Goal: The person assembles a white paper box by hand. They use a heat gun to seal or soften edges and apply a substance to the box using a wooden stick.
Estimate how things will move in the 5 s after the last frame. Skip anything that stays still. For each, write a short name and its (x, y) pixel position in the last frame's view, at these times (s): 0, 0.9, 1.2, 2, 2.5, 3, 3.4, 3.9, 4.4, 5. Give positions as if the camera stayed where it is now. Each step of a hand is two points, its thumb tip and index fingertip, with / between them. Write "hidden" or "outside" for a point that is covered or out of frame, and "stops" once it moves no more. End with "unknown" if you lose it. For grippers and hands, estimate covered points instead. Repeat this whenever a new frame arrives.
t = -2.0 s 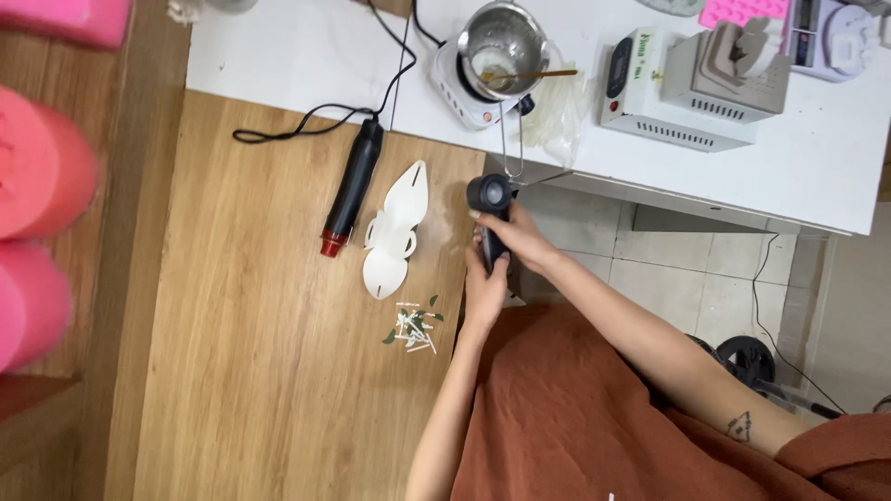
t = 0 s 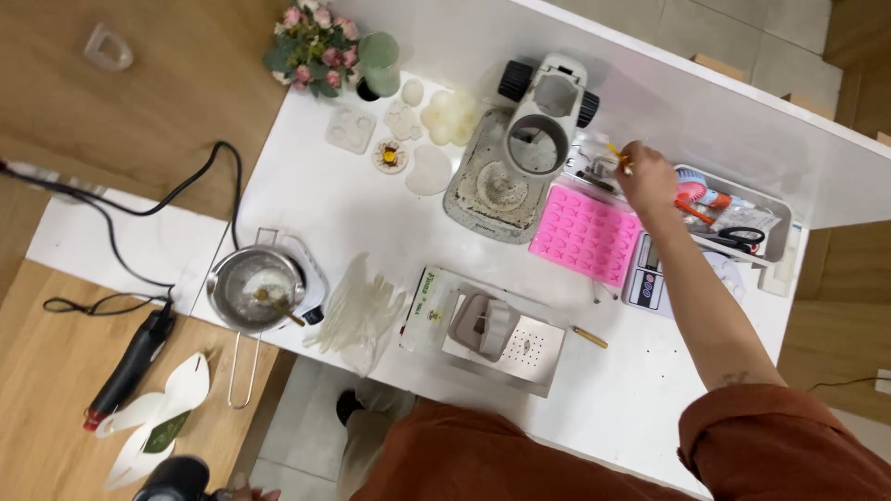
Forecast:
dark handheld fan: (181, 487) (182, 465) (179, 468) (175, 453) (179, 451) (176, 454) (182, 455) (183, 457) (205, 426) (244, 375)
yellow craft tool with white tips: (615, 152) outside (276, 410) (254, 379) (255, 373) (256, 374) (254, 367) (260, 383) (305, 375) (295, 355)
left hand: (248, 473)/(234, 471) (206, 469)/(191, 456) (200, 480)/(189, 461) (192, 463)/(185, 445) (197, 463)/(189, 454) (195, 466)/(186, 455) (201, 469)/(192, 459) (202, 474)/(193, 458) (218, 442)/(220, 414) (265, 383)/(263, 374)
right hand: (620, 168)/(627, 153) outside/(280, 500) (296, 406)/(297, 407) (262, 372)/(267, 371) (260, 366)/(266, 370) (260, 368)/(267, 372) (259, 359)/(266, 361) (263, 378)/(269, 380) (317, 363)/(321, 359) (293, 343)/(298, 339)

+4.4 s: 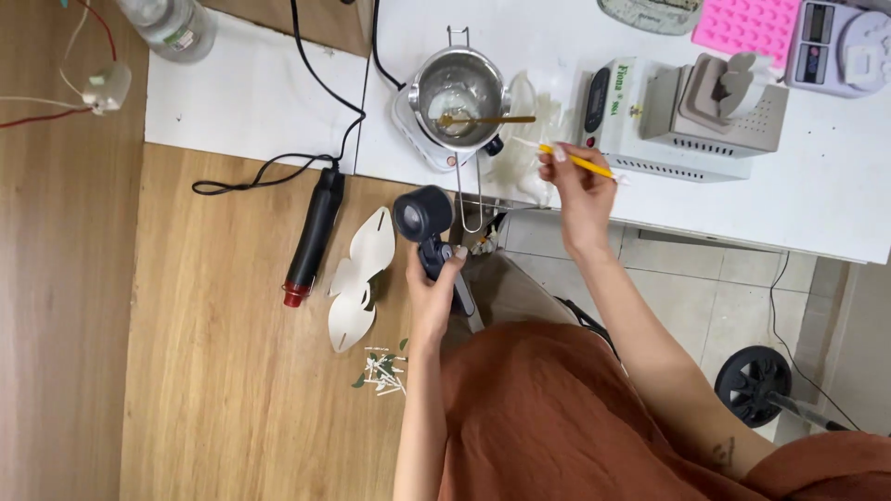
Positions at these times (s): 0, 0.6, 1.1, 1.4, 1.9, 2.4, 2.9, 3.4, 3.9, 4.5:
dark handheld fan: (432, 244) (458, 188) (457, 186) (448, 193) (426, 229) (450, 224) (441, 231) (403, 241) (405, 306) (428, 248)
yellow craft tool with white tips: (574, 160) (547, 147) (561, 157) (659, 173) outside outside outside stops
left hand: (457, 254)/(438, 233) (487, 192)/(477, 185) (486, 191)/(476, 186) (477, 197)/(462, 182) (458, 220)/(426, 208) (480, 212)/(453, 211) (472, 214)/(442, 209) (434, 229)/(409, 223) (433, 298)/(414, 294) (456, 256)/(432, 245)
right hand: (561, 156)/(557, 154) (522, 141)/(522, 137) (540, 150)/(538, 148) (637, 168)/(632, 171) outside outside outside (520, 120)/(490, 146) (509, 109)/(495, 123) (510, 111)/(498, 119)

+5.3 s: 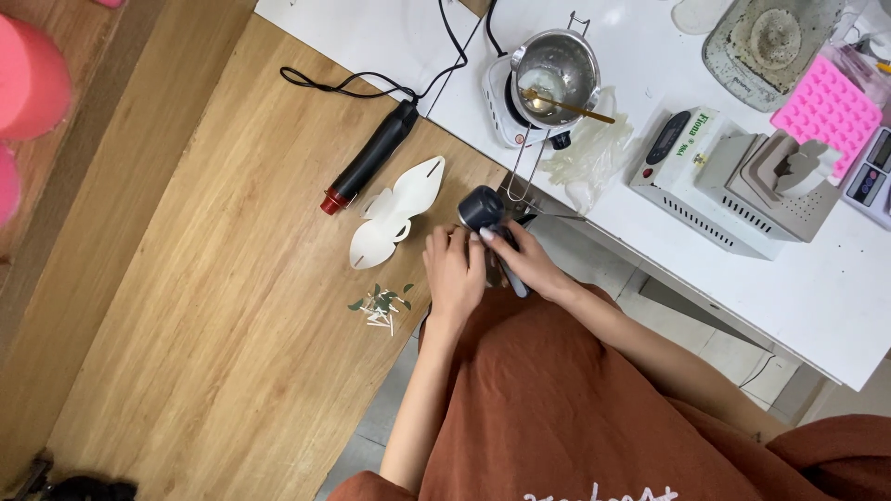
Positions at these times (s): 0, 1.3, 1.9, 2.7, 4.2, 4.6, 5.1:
dark handheld fan: (490, 230) (536, 207) (598, 176) (616, 180) (631, 232) (633, 218) (671, 241)
white and green leaf-print paper box: (395, 213) (395, 213) (395, 213) (468, 243) (513, 235) (450, 235) (416, 247)
left hand: (475, 238)/(469, 228) (317, 377)/(289, 408) (419, 280)/(371, 273) (409, 259)/(429, 248) (516, 220)/(514, 212) (518, 258)/(525, 240) (546, 324)/(568, 295)
right hand: (492, 230)/(485, 223) (511, 234)/(533, 206) (568, 199)/(599, 176) (574, 215)/(588, 183) (572, 261)/(610, 213) (568, 244)/(601, 201) (583, 265)/(605, 237)

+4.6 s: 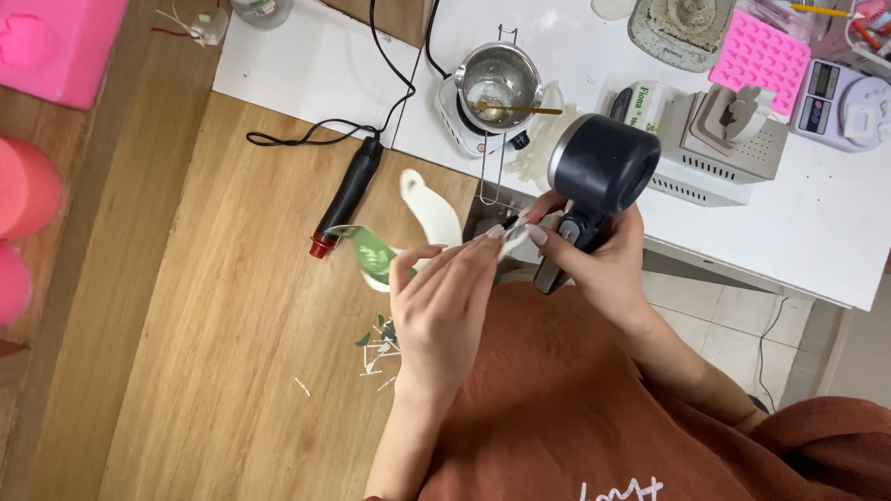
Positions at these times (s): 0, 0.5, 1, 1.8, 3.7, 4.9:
dark handheld fan: (590, 195) (626, 208) (599, 214) (603, 229) outside (769, 203)
white and green leaf-print paper box: (425, 248) (395, 267) (396, 263) (340, 241) hidden (446, 265)
left hand: (488, 256)/(490, 239) (514, 313)/(531, 282) (498, 284)/(506, 268) (368, 258)/(357, 255) unknown
right hand: (537, 231)/(557, 186) (555, 248)/(568, 218) (551, 251)/(567, 212) (553, 253)/(579, 212) outside/(874, 99) (748, 218)/(753, 220)

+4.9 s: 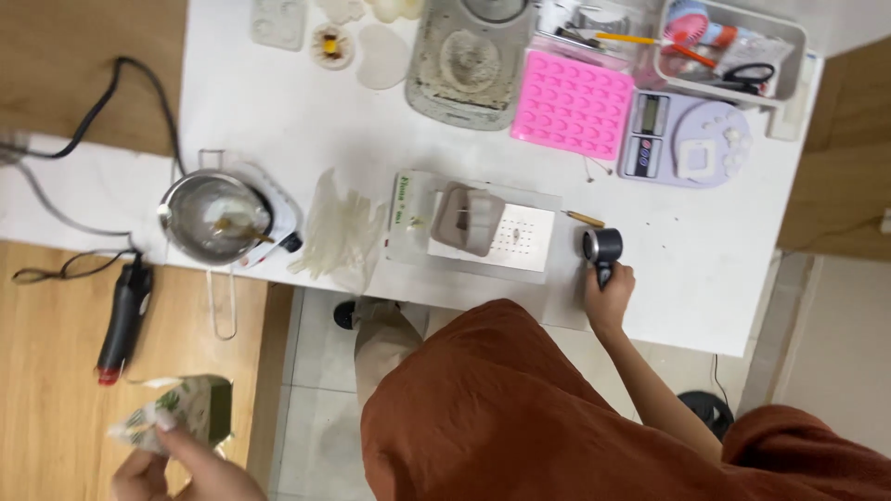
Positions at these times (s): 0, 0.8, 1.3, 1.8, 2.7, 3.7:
white and green leaf-print paper box: (181, 413) (199, 357) (222, 356) stops
black heat gun with red nozzle: (124, 320) (124, 320) (124, 320) (124, 320) (124, 320) outside
left hand: (166, 416)/(171, 433) (179, 336)/(184, 336) (207, 370)/(169, 360) (231, 342)/(197, 327) (229, 335)/(197, 321) (204, 346)/(181, 329)
right hand: (593, 268)/(602, 268) (574, 319)/(614, 318) (385, 354)/(396, 336) (231, 384)/(223, 376) (153, 285)/(157, 289) outside

